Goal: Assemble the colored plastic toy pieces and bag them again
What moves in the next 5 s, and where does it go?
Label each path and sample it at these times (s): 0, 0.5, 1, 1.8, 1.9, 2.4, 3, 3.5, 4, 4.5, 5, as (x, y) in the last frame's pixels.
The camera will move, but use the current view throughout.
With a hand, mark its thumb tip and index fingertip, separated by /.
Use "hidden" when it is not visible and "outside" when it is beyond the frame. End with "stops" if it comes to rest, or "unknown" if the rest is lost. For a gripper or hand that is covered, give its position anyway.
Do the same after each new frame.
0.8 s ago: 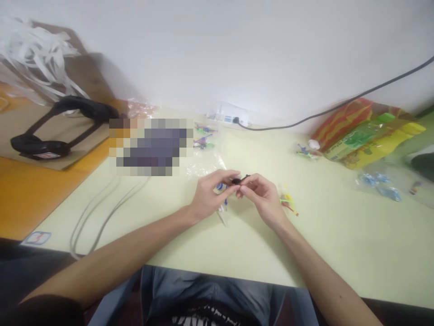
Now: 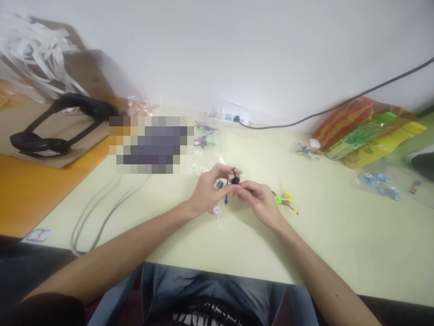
black plastic arrow stick: (235, 179) (239, 180) (244, 176) (243, 190) (243, 190) (240, 196) stops
black suction cup piece: (235, 180) (238, 182) (238, 180) (234, 187) (234, 188) (233, 189) (233, 189) (233, 189) (233, 189) (233, 189) hidden
white plastic arrow stick: (218, 216) (218, 216) (218, 216) (218, 216) (218, 216) (218, 216) (292, 174) (272, 182) (250, 192) (244, 191) (237, 183)
white suction cup piece: (216, 210) (216, 210) (216, 210) (216, 210) (216, 210) (216, 210) (289, 169) (273, 177) (248, 191) (242, 191) (236, 182)
left hand: (240, 189)/(233, 176) (243, 188)/(239, 181) (241, 184)/(239, 181) (239, 195)/(239, 188) (238, 198)/(238, 188) (234, 181)/(238, 174) (225, 174)/(232, 168) (232, 182)/(241, 173) (242, 197)/(249, 186) (242, 197)/(242, 187) (235, 188)/(235, 179)
right hand: (237, 189)/(234, 196) (244, 190)/(238, 189) (248, 184)/(247, 193) (242, 196)/(244, 204) (241, 195)/(243, 204) (220, 215)/(224, 205) (292, 167)/(281, 170) (274, 170)/(268, 178) (251, 185)/(244, 189) (246, 179)/(245, 191) (238, 191)/(237, 189)

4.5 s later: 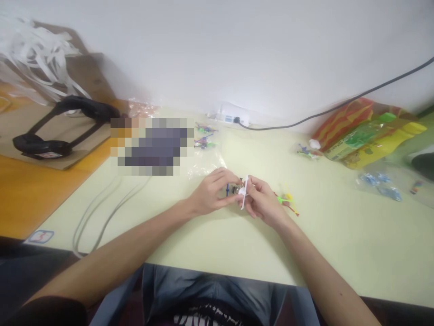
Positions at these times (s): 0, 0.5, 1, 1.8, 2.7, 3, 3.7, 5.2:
white plastic arrow stick: (245, 192) (237, 184) (240, 186) (254, 194) (249, 206) stops
white suction cup piece: (242, 192) (236, 182) (238, 184) (248, 191) (243, 191) hidden hidden hidden
green plastic arrow stick: (280, 201) (280, 201) (280, 201) (280, 201) (280, 201) (275, 202) (261, 176) (253, 183)
green suction cup piece: (279, 200) (279, 200) (279, 200) (279, 200) (279, 200) (278, 201) (263, 172) (250, 180)
left hand: (242, 198)/(242, 188) (236, 189)/(235, 180) (240, 190)/(238, 186) (250, 196)/(248, 192) (247, 199)/(249, 189) (249, 204)/(253, 196) (253, 194)/(260, 175) (251, 185)/(249, 184)
right hand: (246, 180)/(245, 192) (238, 192)/(237, 190) (244, 191)/(241, 194) (255, 196)/(257, 203) (285, 196)/(283, 194) (275, 200)/(271, 200) (257, 180)/(259, 179) (255, 187)/(253, 195)

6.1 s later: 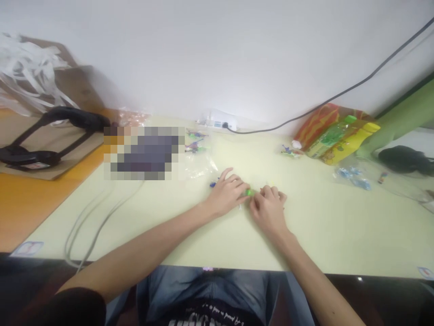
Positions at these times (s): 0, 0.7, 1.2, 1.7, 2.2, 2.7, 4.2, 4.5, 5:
green plastic arrow stick: (252, 194) (246, 194) (240, 197) stops
green suction cup piece: (248, 192) (243, 193) (238, 191) stops
red plastic arrow stick: (273, 199) (273, 199) (273, 199) (273, 199) (264, 200) (268, 196) (230, 186) (226, 183) (229, 181)
red suction cup piece: hidden hidden (271, 197) hidden hidden hidden (247, 189) (241, 184) (241, 182)
left hand: (248, 195)/(249, 191) (242, 197)/(243, 192) (244, 195)/(247, 187) (245, 194)/(249, 187) (245, 194)/(249, 186) (245, 194)/(250, 185) (246, 196)/(246, 188) (242, 189)/(239, 185) (242, 188)/(241, 182)
right hand: (254, 198)/(256, 205) (246, 198)/(252, 209) (286, 187)/(286, 189) (269, 199)/(268, 198) (272, 203)/(274, 197) (281, 198)/(280, 196) (250, 181)/(246, 187) (248, 188)/(248, 184) (244, 188)/(240, 188)

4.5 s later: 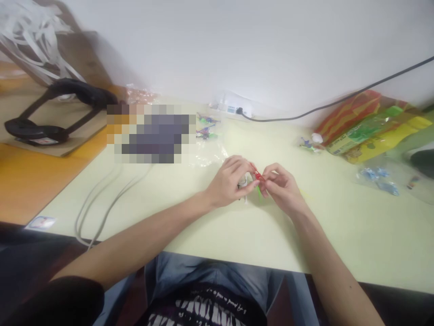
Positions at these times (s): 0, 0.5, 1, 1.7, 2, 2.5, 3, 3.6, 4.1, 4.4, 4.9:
red plastic arrow stick: (259, 177) (257, 174) (255, 171) (285, 163) (267, 181) (275, 188) (272, 188) (270, 192) stops
red suction cup piece: (258, 177) (257, 175) (254, 173) (250, 169) (259, 179) (268, 188) (260, 187) stops
yellow plastic arrow stick: (297, 189) (297, 189) (297, 189) (297, 189) (297, 189) (297, 189) (297, 189) (298, 186) (250, 158) (253, 164) (252, 168)
yellow suction cup piece: (298, 190) (298, 190) (298, 190) (298, 190) (298, 190) (298, 190) (298, 190) (299, 187) (251, 161) (253, 167) (251, 168)
left hand: (258, 183)/(255, 178) (259, 182)/(257, 175) (255, 179)/(257, 176) (251, 174)/(255, 170) (261, 184)/(260, 177) (269, 193)/(266, 187) (261, 191)/(259, 188) (265, 189)/(268, 179) (254, 172)/(255, 159) (254, 173)/(251, 170) (249, 173)/(249, 173)
right hand: (267, 182)/(266, 178) (259, 181)/(255, 181) (258, 181)/(255, 184) (281, 172)/(278, 179) (269, 189)/(272, 198) (275, 193)/(279, 204) (275, 191)/(278, 203) (302, 189)/(297, 189) (256, 170)/(248, 165) (257, 174)/(252, 172) (254, 175)/(250, 178)

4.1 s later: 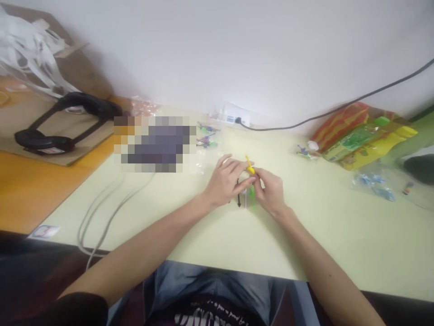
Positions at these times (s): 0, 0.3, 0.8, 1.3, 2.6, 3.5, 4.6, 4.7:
yellow plastic arrow stick: (250, 167) (252, 172) (251, 176) (253, 175) (258, 173) (282, 165) (283, 197) (283, 197)
yellow suction cup piece: (251, 169) (252, 175) (250, 176) (251, 174) (257, 172) (237, 164) (278, 194) (278, 194)
left hand: (254, 179)/(255, 167) (254, 181)/(251, 177) (249, 180)/(249, 180) (249, 178)/(251, 177) (253, 176)/(254, 177) (239, 168)/(238, 170) (265, 182)/(266, 169) (243, 169)/(245, 163)
right hand: (256, 177)/(248, 173) (257, 182)/(252, 179) (254, 183)/(250, 185) (255, 179)/(251, 183) (260, 178)/(256, 180) (286, 172)/(282, 176) (298, 196)/(296, 206) (290, 191)/(288, 198)

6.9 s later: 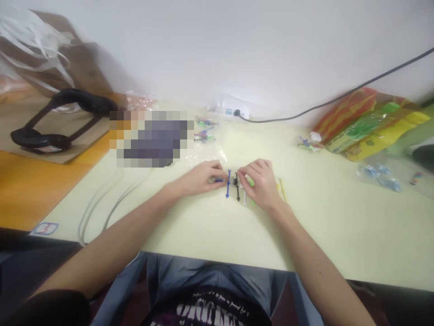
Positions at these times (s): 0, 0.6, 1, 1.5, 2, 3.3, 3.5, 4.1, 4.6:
blue plastic arrow stick: (229, 184) (227, 185) (225, 188) (228, 177) (234, 180) (234, 174) stops
blue suction cup piece: (218, 179) (219, 180) (218, 181) hidden hidden hidden hidden (225, 169) (228, 167)
left hand: (225, 184)/(229, 183) (226, 187)/(230, 185) (226, 188)/(227, 189) (227, 176)/(228, 174) (232, 178)/(234, 176) (231, 176)/(234, 173) (232, 176)/(234, 172) (232, 178)/(227, 168) (231, 174)/(230, 165)

